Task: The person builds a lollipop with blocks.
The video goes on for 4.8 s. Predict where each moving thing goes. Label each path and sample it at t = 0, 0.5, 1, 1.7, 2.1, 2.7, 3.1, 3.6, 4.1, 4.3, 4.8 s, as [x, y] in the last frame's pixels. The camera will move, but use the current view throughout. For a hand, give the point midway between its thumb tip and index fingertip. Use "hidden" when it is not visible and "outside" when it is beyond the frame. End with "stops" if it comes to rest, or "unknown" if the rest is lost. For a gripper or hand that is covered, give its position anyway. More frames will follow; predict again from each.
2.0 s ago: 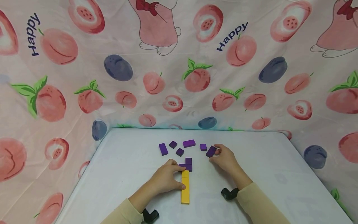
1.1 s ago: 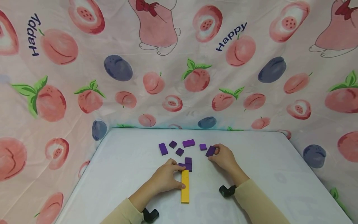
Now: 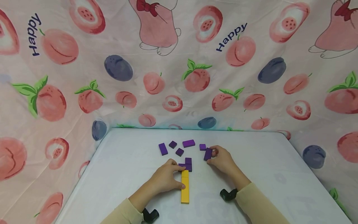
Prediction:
dark purple rectangular block: [208, 154] [206, 154] [203, 155] [198, 157] [196, 158] stops
right hand: [210, 155] [207, 154] [205, 155] [199, 157] [197, 158] stops

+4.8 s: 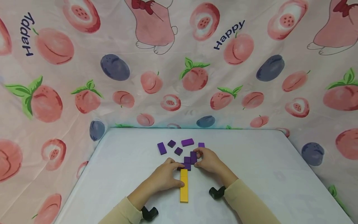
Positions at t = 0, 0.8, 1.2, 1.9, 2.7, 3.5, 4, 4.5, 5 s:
left hand: [186, 175] [183, 168] [180, 163] [178, 156] [178, 152] [180, 151] [180, 151] [181, 153] [181, 154]

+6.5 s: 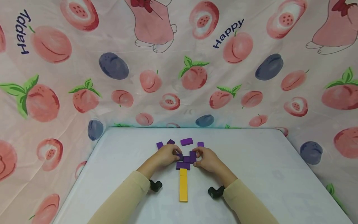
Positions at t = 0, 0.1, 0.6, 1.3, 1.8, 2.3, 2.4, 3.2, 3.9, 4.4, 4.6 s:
left hand: [181, 156] [181, 156] [181, 157] [181, 158] [181, 158] [181, 158] [181, 158] [177, 152] [171, 148] [164, 147] [163, 147]

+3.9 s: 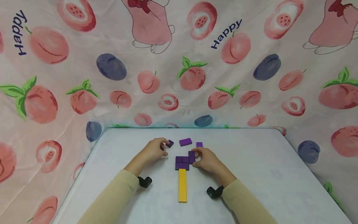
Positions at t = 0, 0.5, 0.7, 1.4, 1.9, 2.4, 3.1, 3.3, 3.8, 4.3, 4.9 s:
purple rectangular block: [159, 147] [159, 147] [159, 147] [160, 148] [160, 149] [161, 151] [164, 152] [165, 153] [168, 155] [170, 156] [172, 156]
left hand: [170, 149] [163, 147] [162, 147] [162, 149] [162, 149] [162, 150] [165, 152] [167, 153] [170, 155] [172, 156] [174, 157]

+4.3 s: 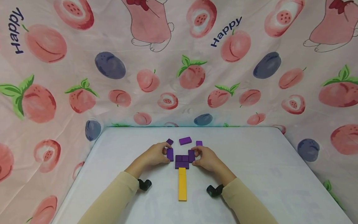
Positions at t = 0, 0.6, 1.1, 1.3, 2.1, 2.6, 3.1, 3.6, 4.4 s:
left hand: [172, 155] [174, 156] [174, 156] [174, 156] [174, 156] [173, 154] [172, 149] [169, 144] [170, 142]

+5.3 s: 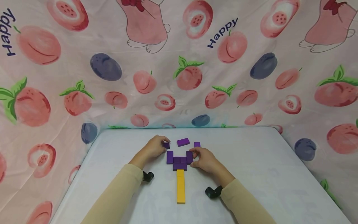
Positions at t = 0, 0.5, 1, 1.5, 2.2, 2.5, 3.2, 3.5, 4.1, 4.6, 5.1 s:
dark purple square block: [167, 146] [166, 146] [167, 144] [172, 146] [176, 150] [177, 151] stops
left hand: [169, 146] [168, 146] [170, 144] [174, 145] [179, 150] [179, 151] [179, 152] [179, 153] [179, 153] [178, 152] [174, 150]

